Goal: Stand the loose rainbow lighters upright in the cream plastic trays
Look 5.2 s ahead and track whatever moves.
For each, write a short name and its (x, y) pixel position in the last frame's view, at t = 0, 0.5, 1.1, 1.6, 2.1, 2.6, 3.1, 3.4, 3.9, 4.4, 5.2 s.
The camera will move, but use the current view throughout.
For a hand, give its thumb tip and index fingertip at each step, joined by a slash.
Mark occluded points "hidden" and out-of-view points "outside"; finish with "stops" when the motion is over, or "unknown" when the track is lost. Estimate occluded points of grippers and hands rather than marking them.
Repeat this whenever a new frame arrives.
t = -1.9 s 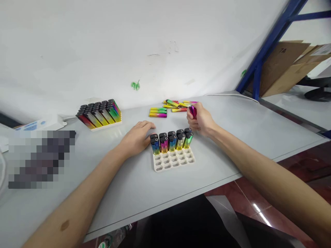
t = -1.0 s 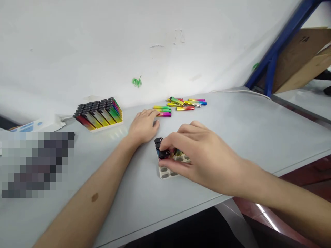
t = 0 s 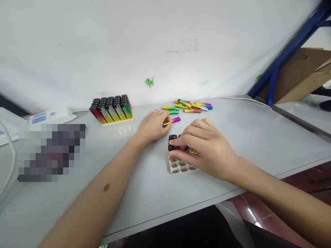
magenta and gold lighter: (173, 121) (173, 121) (173, 120) (182, 117) (206, 113) (203, 116) (202, 116) (202, 117) (204, 114) (208, 132) (182, 151)
green and gold lighter: (173, 112) (173, 112) (173, 112) (173, 112) (173, 114) (171, 120) stops
left hand: (170, 123)/(169, 123) (171, 122)/(170, 122) (170, 118)/(171, 121) (176, 118)/(178, 118) (170, 123)/(169, 118) (169, 123)/(168, 121) stops
right hand: (171, 151)/(174, 148) (172, 149)/(174, 145) (190, 117)/(190, 124) (186, 115)/(186, 118) (205, 98)/(201, 113) (200, 106)/(203, 117) (199, 107)/(202, 118) (198, 109)/(201, 119) (203, 101)/(199, 111) (212, 116)/(212, 118) (187, 148)/(194, 142)

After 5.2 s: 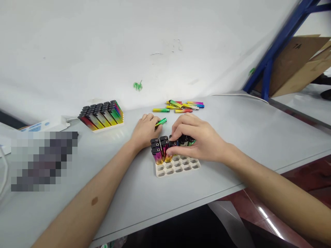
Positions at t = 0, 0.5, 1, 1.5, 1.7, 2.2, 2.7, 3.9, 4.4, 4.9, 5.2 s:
green and gold lighter: (161, 122) (163, 123) (172, 121) (194, 117) (194, 118) (195, 114) (196, 114) (201, 119) (183, 139) (178, 151) (178, 151)
green and gold lighter: (161, 110) (161, 110) (161, 110) (161, 110) (161, 110) (161, 110) (161, 110) (165, 111) (162, 123) stops
left hand: (161, 126)/(161, 125) (163, 126)/(161, 127) (171, 126)/(171, 122) (168, 129)/(168, 126) (167, 129)/(168, 126) (167, 129)/(168, 126) (167, 129)/(168, 126) (162, 118)/(163, 111) (160, 127)/(161, 125) (159, 127)/(161, 124) (159, 126)/(162, 122)
right hand: (168, 152)/(175, 145) (180, 118)/(181, 128) (173, 121)/(172, 117) (190, 99)/(186, 110) (191, 102)/(186, 114) (193, 102)/(195, 117) (193, 102)/(196, 118) (196, 110)/(190, 118) (185, 134)/(186, 125) (176, 153)/(179, 145) (177, 150)/(181, 143)

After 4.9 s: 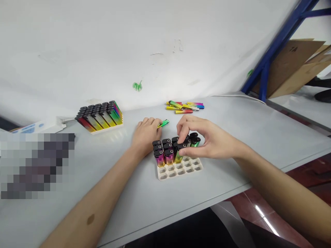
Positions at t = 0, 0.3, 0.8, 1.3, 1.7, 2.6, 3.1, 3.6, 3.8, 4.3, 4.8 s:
green and gold lighter: (163, 124) (165, 125) (165, 126) (165, 118) (179, 118) (196, 115) (196, 115) (199, 115) (195, 116) (204, 114) (189, 147)
left hand: (159, 128)/(161, 125) (159, 127)/(162, 123) (158, 128)/(163, 122) (158, 123)/(161, 117) (166, 127)/(166, 119) (163, 130)/(163, 126) stops
right hand: (179, 155)/(182, 146) (180, 152)/(184, 145) (180, 155)/(182, 145) (180, 119)/(180, 117) (181, 113)/(181, 115) (194, 103)/(195, 118) (196, 103)/(196, 118) (196, 106)/(197, 117) (196, 103)/(191, 114) (201, 102)/(205, 108) (191, 146)/(191, 136)

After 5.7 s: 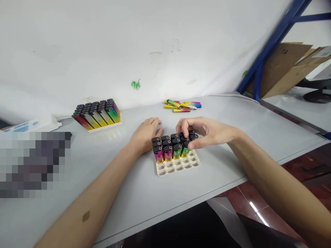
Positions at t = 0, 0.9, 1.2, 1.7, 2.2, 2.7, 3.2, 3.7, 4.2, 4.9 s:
green and gold lighter: (174, 103) (174, 103) (173, 104) (172, 106) (173, 106) (163, 117) (164, 124) (172, 119) (173, 122) (177, 120)
left hand: (162, 129)/(162, 124) (161, 129)/(161, 124) (161, 129)/(161, 125) (161, 129)/(161, 124) (161, 129)/(161, 125) (160, 126)/(159, 115) (164, 127)/(167, 122) (162, 129)/(161, 126) stops
right hand: (189, 150)/(189, 139) (176, 99)/(181, 96) (173, 106)/(176, 101) (177, 108)/(180, 103) (171, 114)/(171, 115) (171, 115)/(164, 114) (165, 127)/(167, 129) (166, 121)/(169, 123) (167, 116)/(180, 130) (172, 109)/(182, 125)

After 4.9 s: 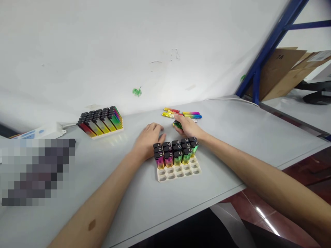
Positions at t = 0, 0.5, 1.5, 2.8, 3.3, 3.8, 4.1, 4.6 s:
green and gold lighter: (178, 125) (180, 125) (197, 152) (195, 155) stops
red and gold lighter: (181, 124) (181, 124) (181, 124) (181, 124) (183, 125) (183, 124) (194, 118) (195, 120)
right hand: (173, 115)/(183, 131) (175, 115)/(178, 130) (194, 149)/(196, 140) (188, 121)/(196, 126) (186, 130)/(189, 125) (185, 125)/(188, 123) (188, 111)/(191, 116) (190, 109)/(191, 124)

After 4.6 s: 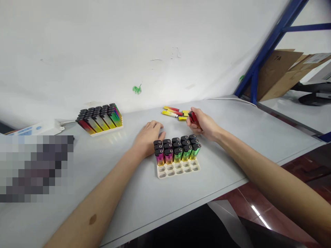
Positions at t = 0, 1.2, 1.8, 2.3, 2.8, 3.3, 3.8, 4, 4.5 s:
red and gold lighter: (195, 118) (196, 118) (193, 115) (173, 137) (160, 163) stops
right hand: (190, 107)/(190, 122) (191, 109)/(195, 121) (191, 105)/(190, 115) (171, 140)/(177, 129) (157, 163)/(160, 159) (156, 166)/(165, 168) (167, 136)/(172, 143) (185, 114)/(186, 117) (193, 124)/(195, 123)

